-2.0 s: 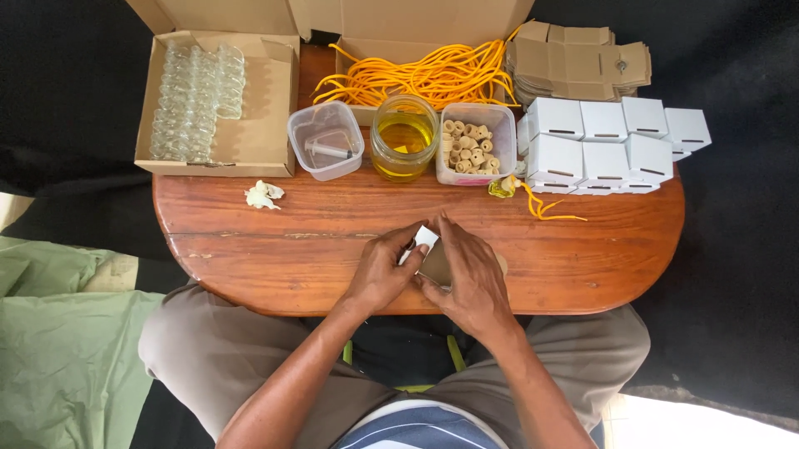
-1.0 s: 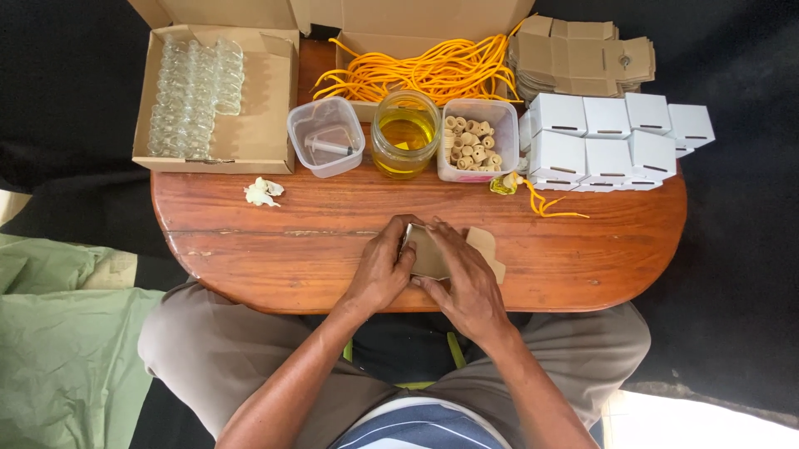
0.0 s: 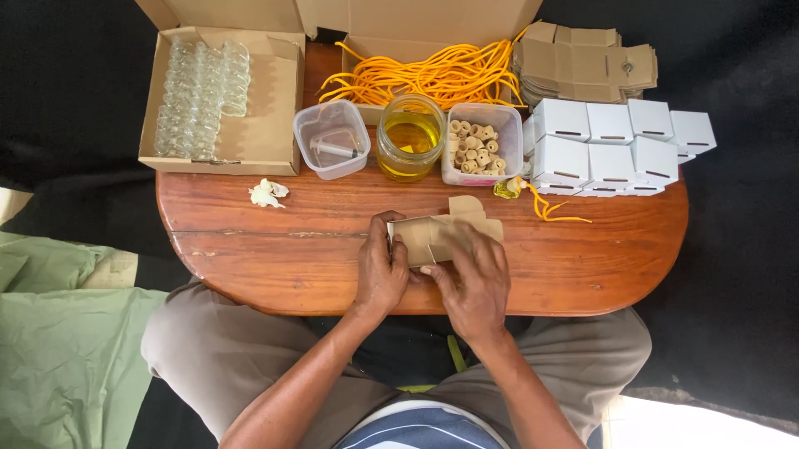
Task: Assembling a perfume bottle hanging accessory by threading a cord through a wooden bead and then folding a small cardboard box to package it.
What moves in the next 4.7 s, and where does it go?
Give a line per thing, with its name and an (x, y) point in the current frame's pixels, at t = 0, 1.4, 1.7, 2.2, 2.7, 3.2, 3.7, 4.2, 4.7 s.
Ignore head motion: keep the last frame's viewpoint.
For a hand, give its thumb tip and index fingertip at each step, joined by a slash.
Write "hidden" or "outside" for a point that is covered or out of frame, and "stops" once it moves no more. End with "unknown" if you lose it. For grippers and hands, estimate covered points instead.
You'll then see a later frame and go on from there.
perfume bottle with wooden cap and orange cord: (508, 188) (520, 193) (439, 245) (416, 252) (419, 250) stops
left hand: (393, 239)/(402, 219) (411, 236)/(411, 222) (410, 237)/(413, 222) (414, 235)/(415, 220) (415, 237)/(412, 220) (405, 231)/(411, 217) (407, 231)/(408, 216) stops
right hand: (424, 263)/(439, 234) (522, 194)/(532, 182) (446, 239)/(443, 220) (421, 240)/(422, 227) (427, 247)/(427, 234) (421, 252)/(407, 246) (482, 254)/(477, 242) (517, 226)/(512, 212) (521, 228)/(506, 212)

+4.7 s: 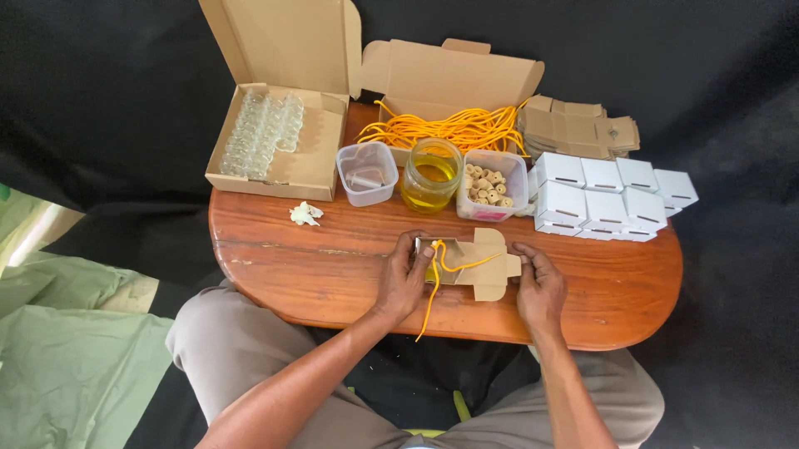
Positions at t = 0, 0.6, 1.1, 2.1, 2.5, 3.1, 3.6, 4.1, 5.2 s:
right hand: (528, 257)/(514, 242) (485, 272)/(483, 257) (478, 261)/(476, 262) (436, 285)/(429, 278) (437, 289)/(428, 281) (456, 257)/(459, 258) (455, 259)/(446, 252) (437, 270)/(438, 262) (447, 252)/(444, 256)

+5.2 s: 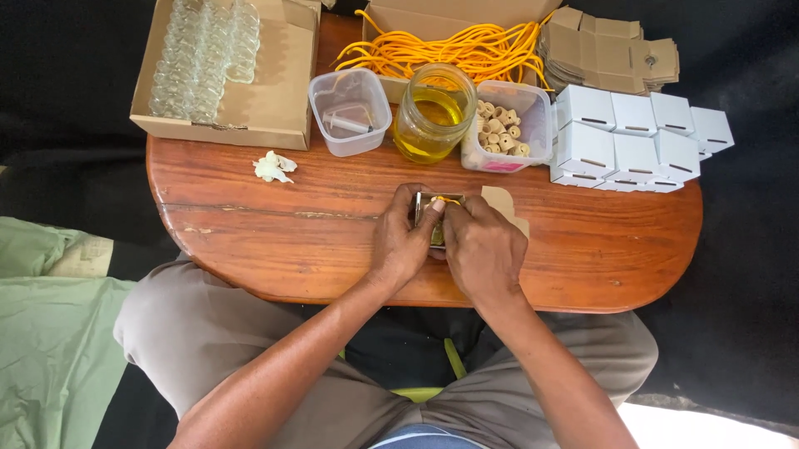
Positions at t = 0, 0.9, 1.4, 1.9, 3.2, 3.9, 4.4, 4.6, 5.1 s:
small white folding cardboard box: (441, 221) (447, 221) (464, 227) (460, 236) (466, 244) (453, 236) (456, 237) (458, 237) (465, 236)
perfume bottle with wooden cap and orange cord: (438, 223) (435, 222) (442, 224) (440, 225) (445, 230) (451, 230) (452, 238) (451, 237) (446, 234)
left hand: (438, 201)/(431, 192) (438, 208)/(428, 192) (442, 212)/(435, 195) (443, 218)/(442, 203) (448, 225)/(448, 208) (450, 220)/(452, 201) (439, 209)/(454, 199) (432, 206)/(449, 207) (419, 199)/(449, 200)
right hand: (453, 215)/(448, 219) (476, 223)/(476, 201) (479, 248)/(510, 193) (448, 305)/(477, 197) (455, 276)/(479, 211) (448, 268)/(459, 202) (452, 266)/(466, 201) (454, 264)/(469, 199) (466, 259)/(493, 199)

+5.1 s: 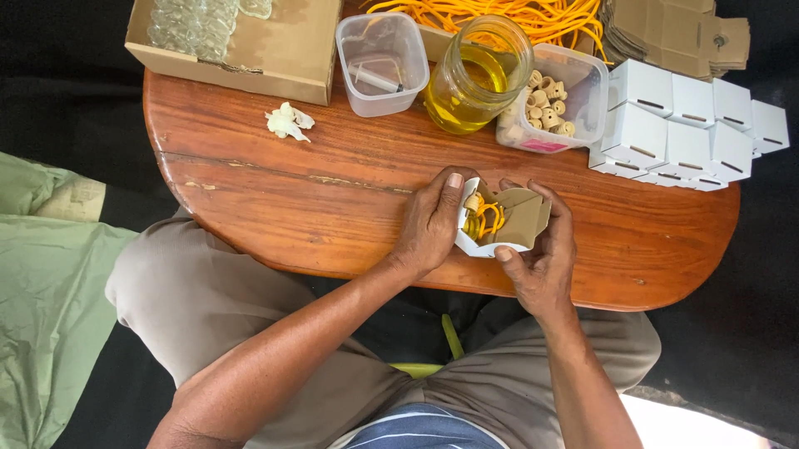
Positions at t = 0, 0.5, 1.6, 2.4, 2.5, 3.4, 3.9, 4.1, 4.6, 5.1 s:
left hand: (453, 176)/(484, 179) (454, 175)/(487, 175) (465, 182)/(489, 189) (491, 208)/(485, 178) (513, 224)/(492, 196) (519, 232)/(518, 181) (491, 185)/(513, 220) (480, 191)/(512, 214) (468, 201)/(515, 194) (471, 198)/(514, 186)
right hand: (498, 247)/(534, 183) (503, 248)/(542, 184) (471, 254)/(504, 185) (467, 241)/(516, 186) (484, 231)/(537, 187) (518, 217)/(543, 182) (491, 227)/(515, 189) (493, 225)/(518, 193) (521, 217)/(515, 209) (501, 228)/(506, 206)

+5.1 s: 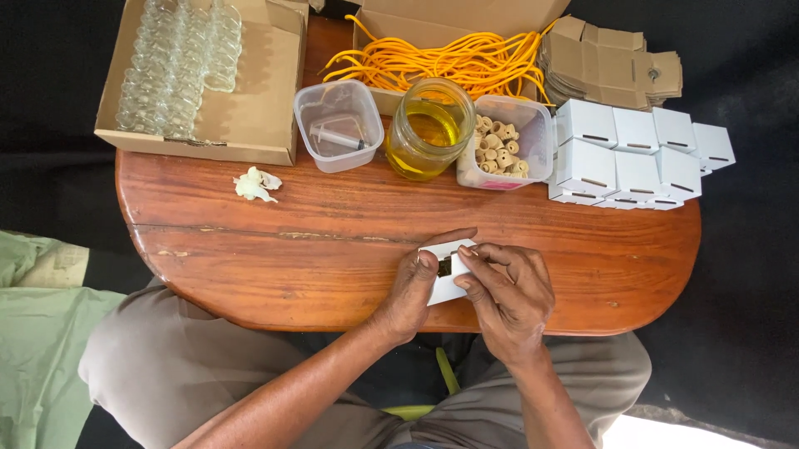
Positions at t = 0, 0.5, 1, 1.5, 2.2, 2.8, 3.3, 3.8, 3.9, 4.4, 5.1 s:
small white folding cardboard box: (447, 271) (449, 269) (456, 271) (461, 277) (475, 284) (491, 291) (480, 290) (462, 268) (458, 265) (466, 264) (639, 272)
left hand: (427, 246)/(472, 227) (427, 251)/(475, 230) (433, 270)/(478, 237) (462, 300)/(477, 243) (479, 272)/(475, 239) (486, 294)/(486, 249) (467, 260)/(463, 240) (433, 232)/(441, 237) (426, 227)/(435, 235) (422, 227)/(439, 240) (471, 299)/(476, 311)
right hand: (459, 272)/(461, 252) (462, 275)/(463, 259) (467, 281)/(471, 269) (471, 274)/(481, 255) (444, 299)/(488, 225) (466, 266)/(467, 256) (483, 234)/(472, 267) (462, 251)/(456, 227) (432, 285)/(463, 221) (463, 268)/(466, 212) (595, 267)/(639, 257)

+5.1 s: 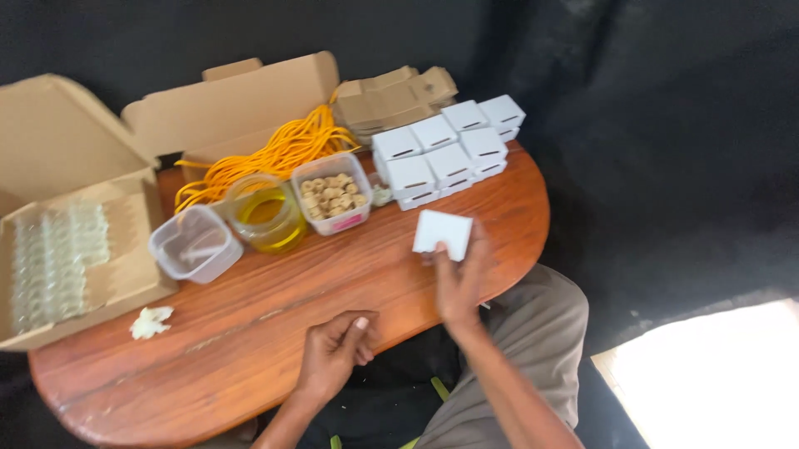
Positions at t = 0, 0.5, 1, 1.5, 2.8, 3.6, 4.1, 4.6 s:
small white folding cardboard box: (443, 236) (540, 156) (526, 133) (522, 123) (475, 129) stops
left hand: (362, 320)/(378, 327) (366, 322)/(380, 322) (365, 330)/(373, 326) (365, 330)/(375, 328) (296, 284)/(308, 270) (345, 301)/(350, 297) (360, 310)/(348, 314) (358, 304)/(329, 322)
right hand: (443, 245)/(474, 220) (541, 161)/(552, 147) (522, 147)/(527, 142) (523, 105)/(508, 109) (435, 227)/(428, 226) (319, 311)/(308, 239) (309, 327)/(300, 250) (307, 322)/(308, 237)

